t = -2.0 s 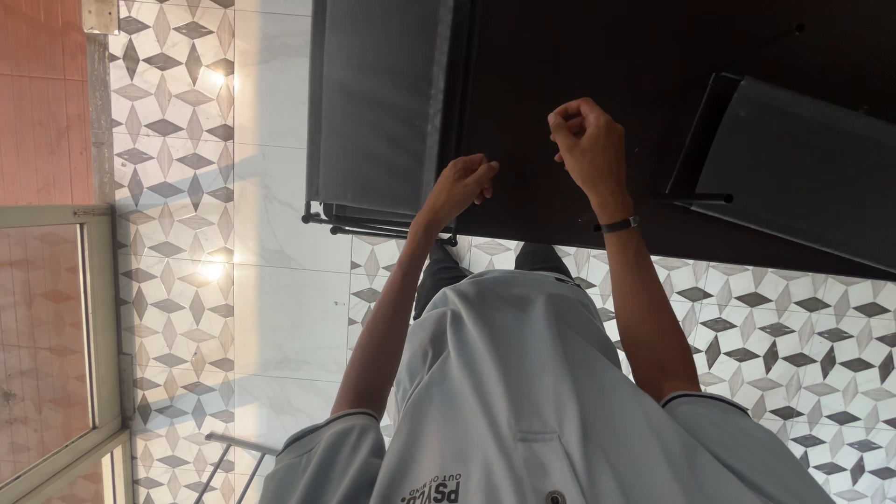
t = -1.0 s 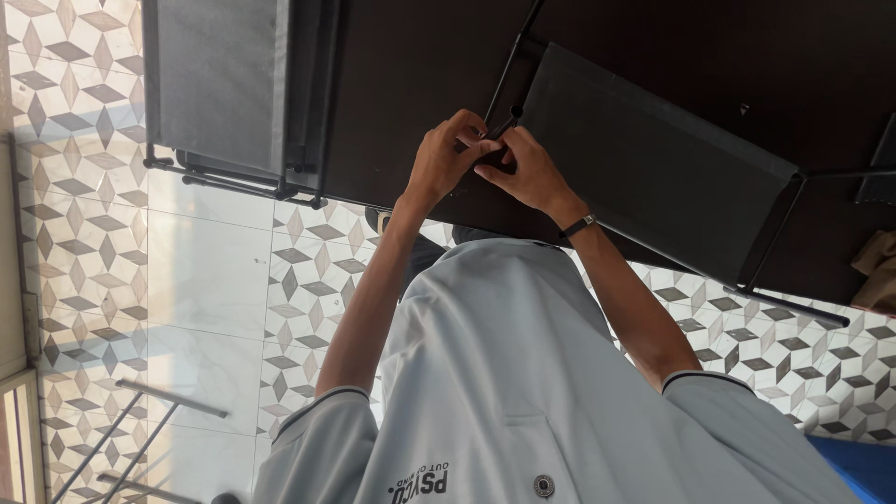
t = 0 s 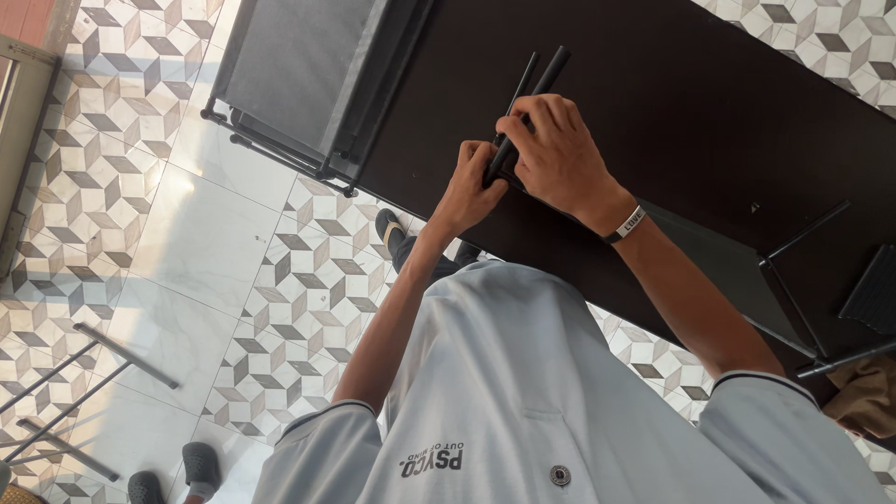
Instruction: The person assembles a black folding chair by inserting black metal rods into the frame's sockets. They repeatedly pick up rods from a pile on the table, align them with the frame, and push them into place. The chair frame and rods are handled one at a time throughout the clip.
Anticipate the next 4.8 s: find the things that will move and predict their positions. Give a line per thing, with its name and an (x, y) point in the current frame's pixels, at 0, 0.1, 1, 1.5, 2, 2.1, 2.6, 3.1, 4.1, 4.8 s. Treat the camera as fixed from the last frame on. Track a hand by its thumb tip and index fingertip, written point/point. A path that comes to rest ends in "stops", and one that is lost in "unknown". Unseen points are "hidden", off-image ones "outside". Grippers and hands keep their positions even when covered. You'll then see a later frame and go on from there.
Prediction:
grey fabric panel with black frame: (679, 266) (695, 254) (662, 243) (655, 238) (662, 251) (662, 251) (664, 248) (664, 224) (641, 203) (621, 134)
short black tube: (528, 112) (527, 116) (525, 106) (516, 98) (526, 100) (524, 96) (522, 89) (525, 82) (546, 89) (568, 154)
left hand: (500, 183)/(499, 156) (502, 185)/(500, 156) (485, 160)/(502, 166) (481, 158)/(491, 171) (489, 148)/(501, 166) (488, 147)/(499, 164) (489, 143)/(495, 164) (489, 139)/(494, 154) (489, 146)/(490, 138) (455, 115)/(452, 118)
right hand: (519, 148)/(512, 131) (513, 147)/(502, 137) (562, 88)/(521, 122) (553, 80)/(512, 113) (551, 90)/(514, 114) (548, 89)/(512, 113) (545, 78)/(507, 97) (534, 81)/(507, 98) (561, 77)/(533, 96) (561, 158)/(553, 152)

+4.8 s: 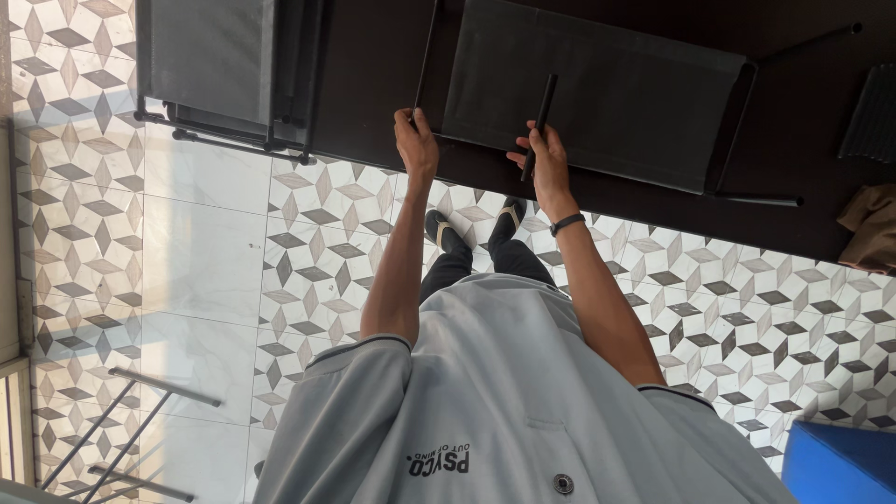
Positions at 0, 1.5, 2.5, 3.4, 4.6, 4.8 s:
grey fabric panel with black frame: (591, 95) (623, 104) (623, 104) (623, 104) (634, 110) (620, 112)
short black tube: (539, 127) (801, 102) outside outside outside outside
short black tube: (759, 199) (759, 199) (759, 199) (759, 199) (734, 168) (748, 171)
left hand: (417, 110)/(415, 114) (723, 104)/(718, 100) outside (892, 161)/(894, 139) (689, 198)/(688, 190) (724, 205)/(723, 176)
right hand: (533, 133)/(524, 128) (734, 84)/(714, 90) outside outside (744, 185)/(747, 163) (759, 186)/(757, 172)

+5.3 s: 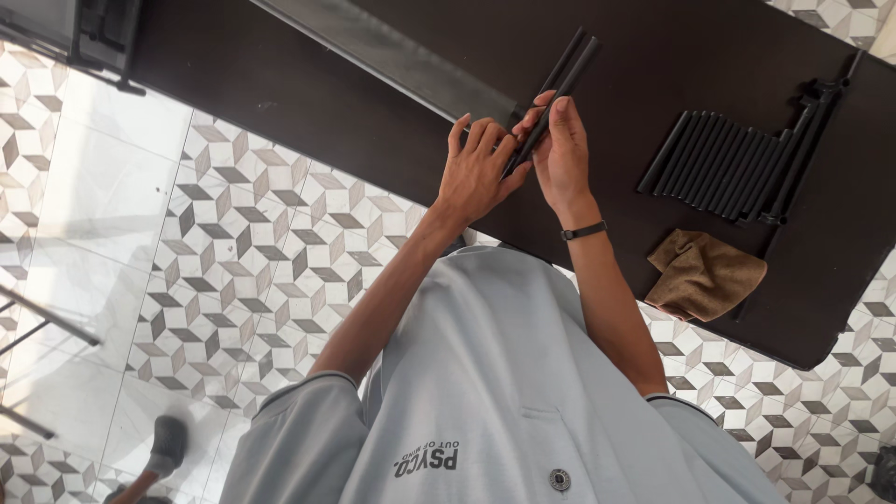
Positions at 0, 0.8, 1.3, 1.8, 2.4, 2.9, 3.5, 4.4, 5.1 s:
grey fabric panel with black frame: (385, 59) (305, 78) (302, 110) (309, 117) (338, 108) (340, 103) (342, 103) (339, 92) (338, 100)
short black tube: (552, 104) (547, 91) (553, 93) (556, 106) (570, 93) (577, 91) (585, 106) stops
left hand: (523, 167)/(511, 143) (535, 147)/(515, 141) (544, 154)/(526, 148) (533, 172)/(502, 166) (537, 145)/(542, 167) (526, 135)/(552, 170) (532, 153)/(555, 176) stops
right hand: (559, 102)/(532, 104) (566, 75)/(535, 95) (575, 72)/(543, 99) (569, 84)/(543, 104) (598, 66)/(555, 96) (601, 61)/(565, 106) (615, 77)/(577, 122) (618, 74)/(577, 117) (618, 67)/(580, 107)

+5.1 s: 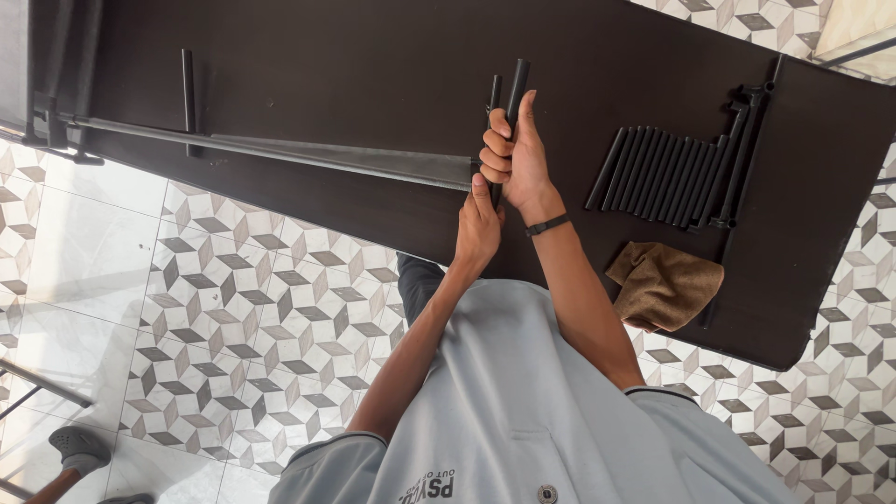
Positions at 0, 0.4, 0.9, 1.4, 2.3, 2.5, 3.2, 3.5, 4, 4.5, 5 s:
grey fabric panel with black frame: (287, 150) (277, 144) (279, 169) (283, 151) (288, 174) (288, 168) (302, 164) (324, 140) (349, 128) (391, 149) (391, 149)
short black tube: (508, 129) (507, 120) (501, 124) (510, 128) (504, 128) (506, 126) (531, 115) (513, 167) (524, 174) (578, 182) (623, 185)
left hand: (476, 175)/(500, 203) (471, 168)/(495, 185) (475, 177)/(500, 195) (477, 177)/(499, 192) (477, 181)/(497, 191) (477, 185)/(499, 200) (474, 210)/(482, 252) (467, 212)/(481, 219) (475, 205)/(484, 223) (563, 213)/(548, 213) (597, 215)/(589, 212)
right hand: (538, 94)/(509, 134) (517, 115)/(489, 141) (523, 104)/(499, 145) (515, 124)/(490, 146) (517, 127)/(496, 142) (508, 131)/(491, 148) (538, 108)/(518, 132) (516, 162)/(502, 175) (518, 182)/(520, 180) (565, 189)/(571, 188) (631, 174)/(641, 158)

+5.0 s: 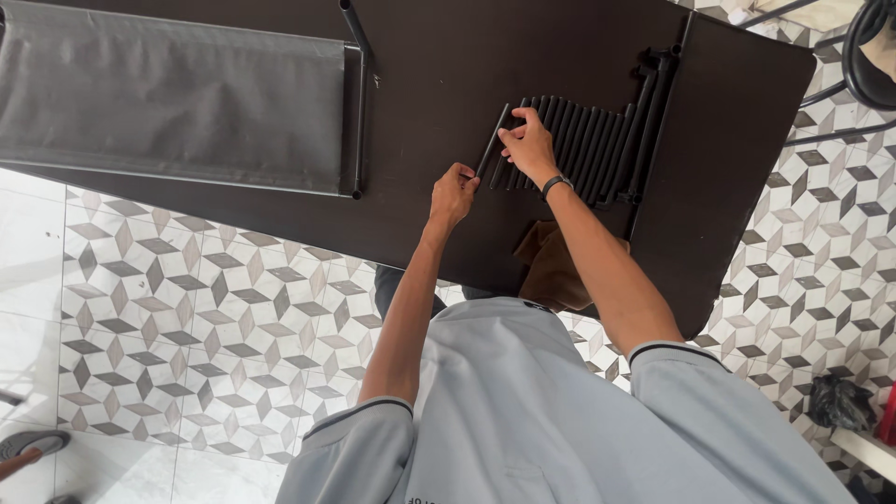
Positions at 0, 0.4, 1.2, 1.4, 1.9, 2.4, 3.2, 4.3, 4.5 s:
grey fabric panel with black frame: (171, 101) (171, 101) (171, 101) (171, 101) (171, 101) (171, 101) (171, 101) (165, 82) (155, 87)
short black tube: (491, 144) (499, 138) (501, 145) (502, 150) (504, 151) (489, 116) stops
short black tube: (356, 28) (356, 28) (356, 28) (356, 28) (356, 28) (356, 28) (356, 28) (358, 8) (347, 18)
left hand: (476, 179)/(470, 176) (488, 182)/(477, 175) (500, 208)/(484, 170) (497, 206)/(485, 171) (500, 210)/(482, 167) (497, 211)/(477, 161) (493, 207)/(473, 154) (331, 128)/(330, 111) (338, 108)/(326, 78)
right hand: (502, 132)/(515, 115) (514, 127)/(529, 95) (515, 126)/(527, 106) (538, 125)/(546, 102) (577, 138)/(597, 117) (541, 223)/(550, 201) (532, 200)/(543, 186) (362, 15)/(373, 13) (354, 25)/(366, 18)

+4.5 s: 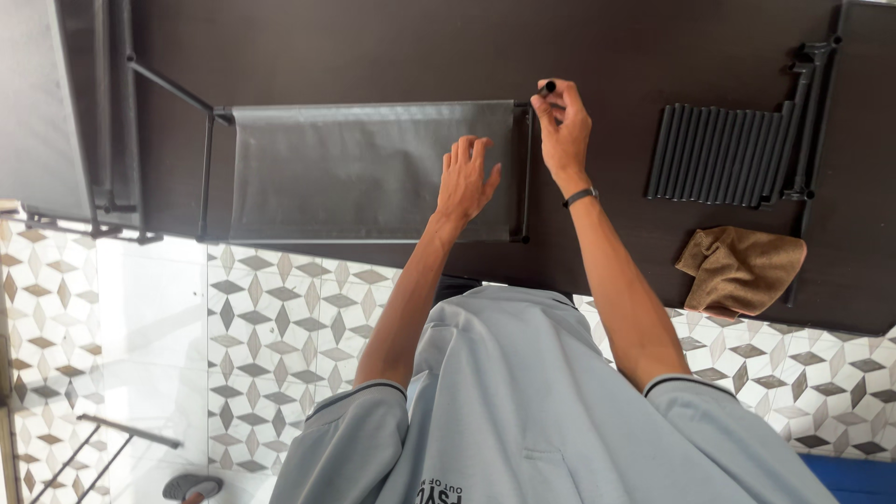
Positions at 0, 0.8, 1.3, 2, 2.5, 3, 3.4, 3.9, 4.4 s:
grey fabric panel with black frame: (371, 171) (371, 186) (339, 188) (334, 189) (331, 188) (331, 192) (333, 183) (343, 180) (351, 185)
short black tube: (545, 92) (552, 145) (563, 142) (556, 178) (551, 178) (547, 173) (555, 188) (562, 174) (563, 173)
left hand: (497, 167)/(488, 142) (532, 125)/(535, 110) (529, 117)/(525, 96) (551, 100)/(550, 124) (526, 133)/(525, 139) (525, 155)/(513, 147) (529, 159)/(514, 153) (541, 117)/(535, 117) (563, 119)/(563, 128)
right hand: (533, 94)/(541, 86) (558, 115)/(539, 136) (563, 108)/(539, 132) (550, 142)/(531, 165) (543, 153)/(525, 173) (543, 158)/(527, 186) (560, 145)/(551, 187) (550, 150)/(534, 170) (550, 151)/(535, 180)

